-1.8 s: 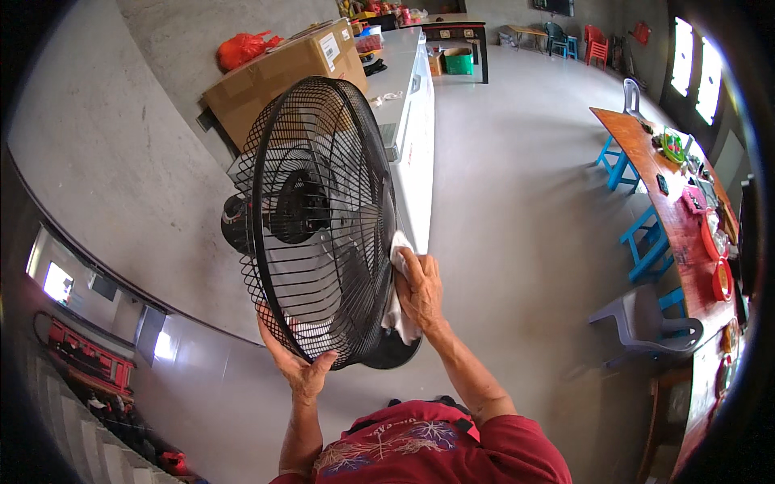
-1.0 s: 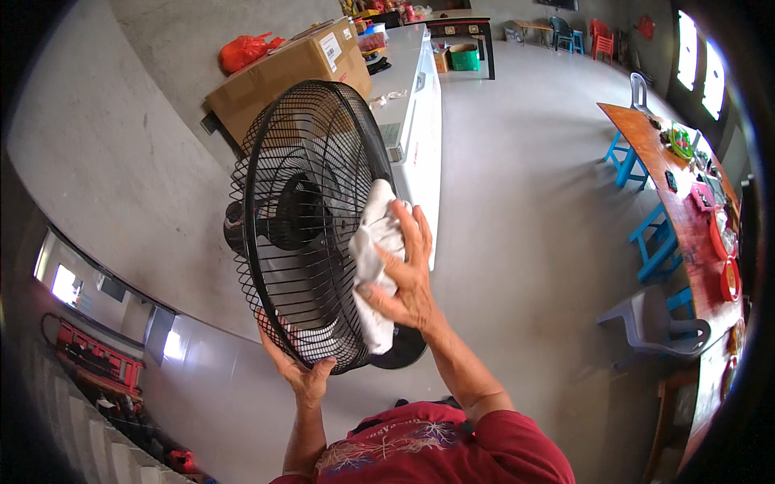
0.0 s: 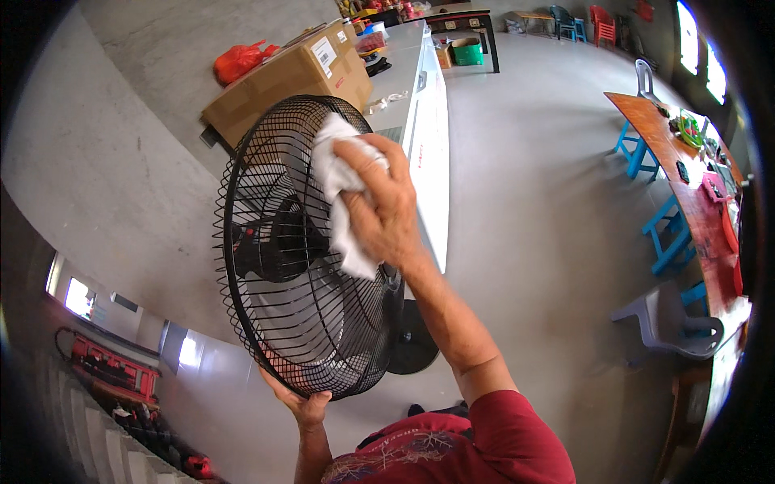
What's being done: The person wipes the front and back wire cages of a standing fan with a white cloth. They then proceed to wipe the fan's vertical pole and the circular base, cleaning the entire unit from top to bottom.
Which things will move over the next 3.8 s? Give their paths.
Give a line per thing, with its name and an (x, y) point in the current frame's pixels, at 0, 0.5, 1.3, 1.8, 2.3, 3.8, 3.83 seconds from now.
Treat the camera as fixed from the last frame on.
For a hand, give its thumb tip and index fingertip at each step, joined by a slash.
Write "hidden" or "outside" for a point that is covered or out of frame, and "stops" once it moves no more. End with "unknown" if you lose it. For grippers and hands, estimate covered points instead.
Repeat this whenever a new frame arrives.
white cloth: (340, 188) (337, 190) (408, 206) (417, 272) (235, 368) (400, 243) (401, 244)
black standing fan: (310, 247) (306, 251) (306, 245) (304, 254) (308, 263) (319, 252) (319, 251)
left hand: (327, 391)/(257, 350) (333, 386)/(264, 344) (334, 396)/(264, 351) (337, 387)/(264, 341) (330, 383)/(270, 335) (316, 382)/(254, 343) (316, 383)/(254, 344)
right hand: (353, 191)/(343, 152) (344, 198)/(343, 152) (407, 188)/(411, 175) (418, 255)/(420, 245) (272, 393)/(247, 391) (398, 235)/(404, 212) (401, 235)/(407, 214)

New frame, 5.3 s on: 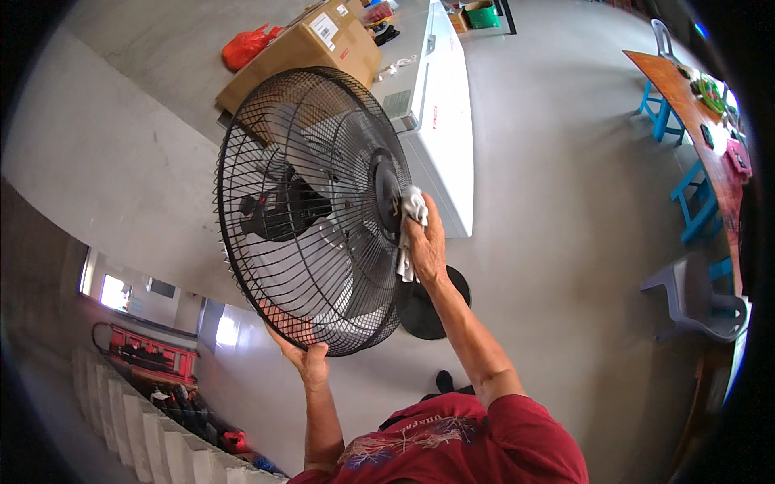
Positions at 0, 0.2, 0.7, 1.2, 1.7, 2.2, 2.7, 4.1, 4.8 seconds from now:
white cloth: (411, 224) (326, 227) (416, 253) (413, 283) (336, 339) (243, 331) (354, 343) (385, 344) (410, 330)
black standing fan: (315, 212) (315, 212) (315, 210) (313, 221) (276, 259) (257, 286) (257, 286) (322, 233) (338, 212)
left hand: (320, 340)/(265, 306) (324, 342)/(267, 306) (315, 344)/(266, 311) (326, 339)/(268, 300) (292, 346)/(270, 288) (288, 321)/(315, 281) (300, 322)/(335, 300) (350, 336)/(355, 288) (373, 348)/(348, 300)
right hand: (411, 219)/(421, 193) (328, 272)/(327, 219) (412, 262)/(435, 235) (413, 294)/(433, 271) (332, 356)/(315, 366) (272, 352)/(236, 348) (357, 360)/(330, 350) (384, 354)/(380, 349) (402, 340)/(413, 330)

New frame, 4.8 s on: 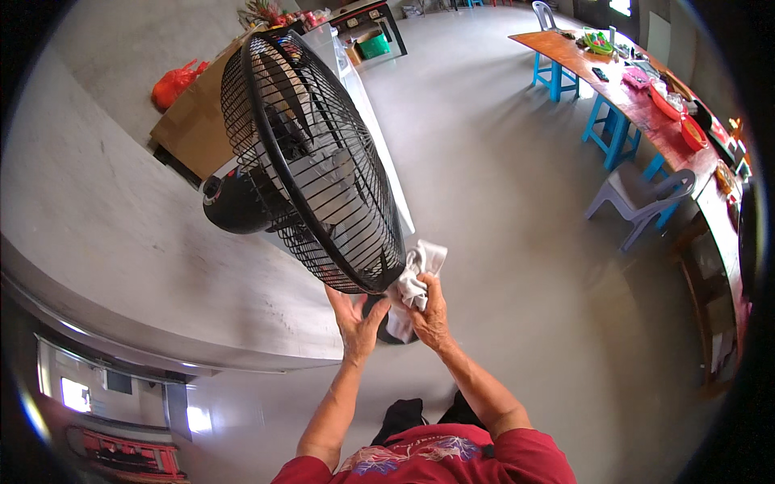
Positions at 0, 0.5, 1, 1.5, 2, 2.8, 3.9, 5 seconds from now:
white cloth: (413, 282) (426, 274) (416, 317) (325, 276) (340, 253) (355, 271) (334, 245) (314, 240)
black standing fan: (309, 175) (330, 178) (355, 168) (355, 168) (355, 168) (343, 242) (346, 264) (347, 268)
left hand: (388, 302)/(338, 270) (390, 450)/(393, 439) (379, 460)/(389, 457) (379, 427)/(388, 428) (393, 419)/(398, 422) (372, 266)/(350, 254) (372, 271)/(358, 261) (373, 272)/(356, 257)
right hand: (408, 299)/(417, 278) (413, 289)/(432, 266) (419, 306)/(435, 281) (331, 297)/(329, 274) (347, 269)/(337, 256) (362, 276)/(352, 264) (331, 254)/(331, 226) (326, 250)/(308, 246)

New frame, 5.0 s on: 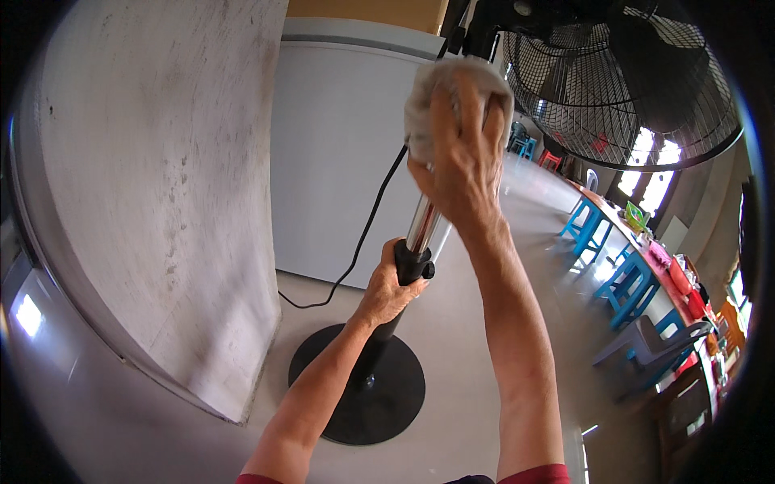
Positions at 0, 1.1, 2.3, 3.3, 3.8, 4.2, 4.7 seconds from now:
white cloth: (454, 103) (392, 221) (373, 277) (429, 286) (388, 342) (371, 371) (410, 297)
black standing fan: (421, 230) (392, 289) stops
left hand: (429, 281)/(409, 243) (369, 342)/(362, 331) (298, 323)/(291, 321) (317, 327)/(310, 324) (326, 339)/(318, 337) stops
right hand: (425, 158)/(438, 99) (372, 255)/(379, 254) (367, 310)/(362, 305) (410, 313)/(416, 292) (384, 348)/(381, 341) (376, 364)/(372, 359) (425, 286)/(410, 279)

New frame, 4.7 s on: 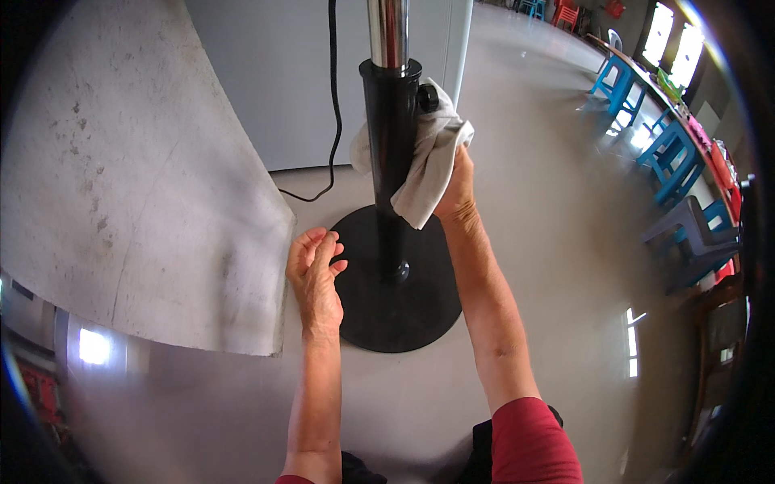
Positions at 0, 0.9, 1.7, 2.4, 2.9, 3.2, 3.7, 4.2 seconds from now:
white cloth: (430, 154) (400, 222) (421, 299) (435, 268) (413, 293) (431, 260) (431, 284) (462, 262)
left hand: (332, 235)/(325, 232) (344, 237)/(339, 233) (390, 325)/(379, 299) (400, 343)/(389, 305) (406, 345)/(387, 310) (405, 345)/(388, 308) (405, 346)/(388, 306) (403, 353)/(388, 305)
right hand: (448, 135)/(425, 130) (405, 233)/(415, 199) (412, 335)/(411, 305) (418, 309)/(408, 275) (397, 323)/(410, 296) (431, 284)/(432, 253) (425, 316)/(427, 285) (453, 282)/(462, 257)

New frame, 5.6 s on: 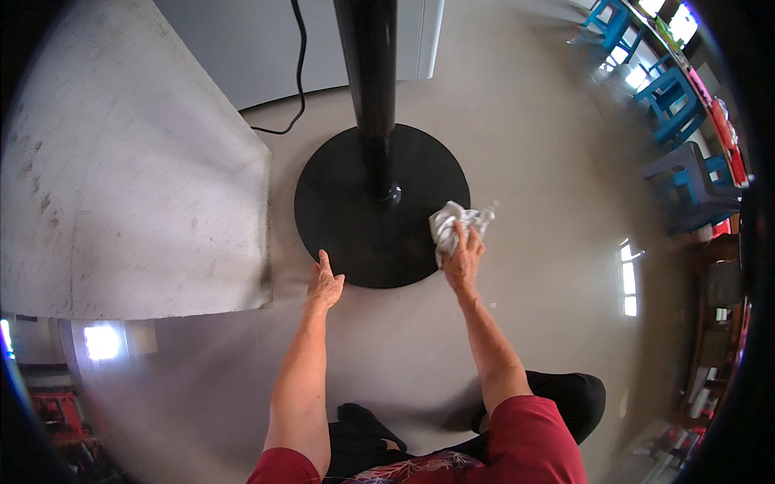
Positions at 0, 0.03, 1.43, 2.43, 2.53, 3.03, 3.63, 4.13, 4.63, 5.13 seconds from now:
white cloth: (458, 227) (462, 228) (448, 178) (449, 175) (444, 189) (360, 241) (351, 165) (327, 165) (343, 256) (339, 186)
left hand: (341, 277)/(319, 250) (341, 276)/(319, 250) (373, 267)/(347, 236) (378, 265)/(350, 237) (376, 263)/(350, 235) (332, 249)/(316, 243) (358, 277)/(333, 249) (360, 280)/(334, 248) (311, 269)/(306, 260) (318, 265)/(312, 258)
right hand: (448, 250)/(457, 224) (448, 250)/(459, 223) (442, 199)/(444, 171) (451, 194)/(449, 170) (448, 213)/(445, 186) (364, 273)/(347, 252) (344, 183)/(343, 159) (326, 189)/(313, 166) (357, 283)/(329, 279) (342, 204)/(330, 183)

